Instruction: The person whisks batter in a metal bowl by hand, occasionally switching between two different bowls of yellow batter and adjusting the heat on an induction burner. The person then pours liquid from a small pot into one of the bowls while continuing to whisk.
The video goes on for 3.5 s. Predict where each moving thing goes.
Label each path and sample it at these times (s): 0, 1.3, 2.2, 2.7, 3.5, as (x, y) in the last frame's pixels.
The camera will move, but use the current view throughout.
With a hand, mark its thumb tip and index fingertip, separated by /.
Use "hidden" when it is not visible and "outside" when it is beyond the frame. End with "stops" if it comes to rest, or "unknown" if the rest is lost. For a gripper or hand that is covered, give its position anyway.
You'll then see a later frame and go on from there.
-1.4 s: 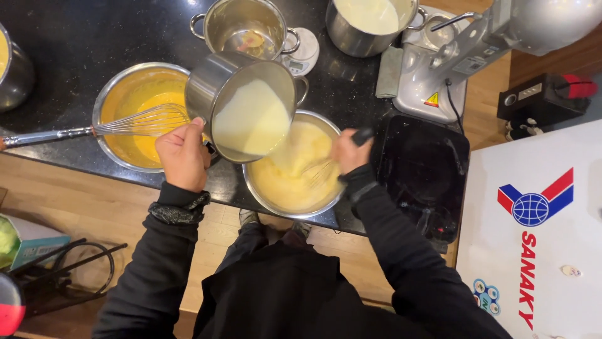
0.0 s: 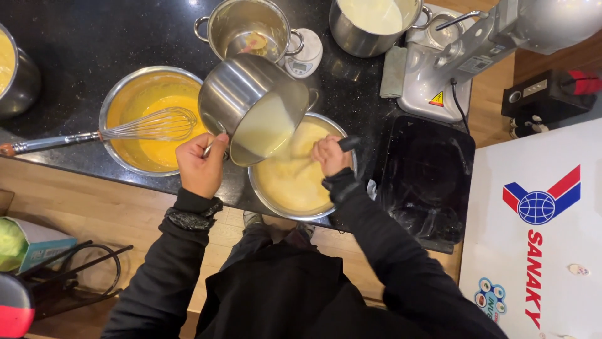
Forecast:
small steel pot with two handles: (252, 108) (269, 116) (268, 113) (281, 112) (278, 117)
whisk with black handle: (318, 158) (342, 162) (332, 177) (354, 150) (351, 153)
left hand: (225, 134)/(219, 160) (246, 159)/(237, 182) (247, 161)/(238, 185) (254, 165)/(243, 190) (248, 160)/(241, 185)
right hand: (321, 142)/(328, 147) (371, 133)/(355, 134) (343, 152)/(349, 172) (362, 129)/(363, 145) (368, 136)/(371, 158)

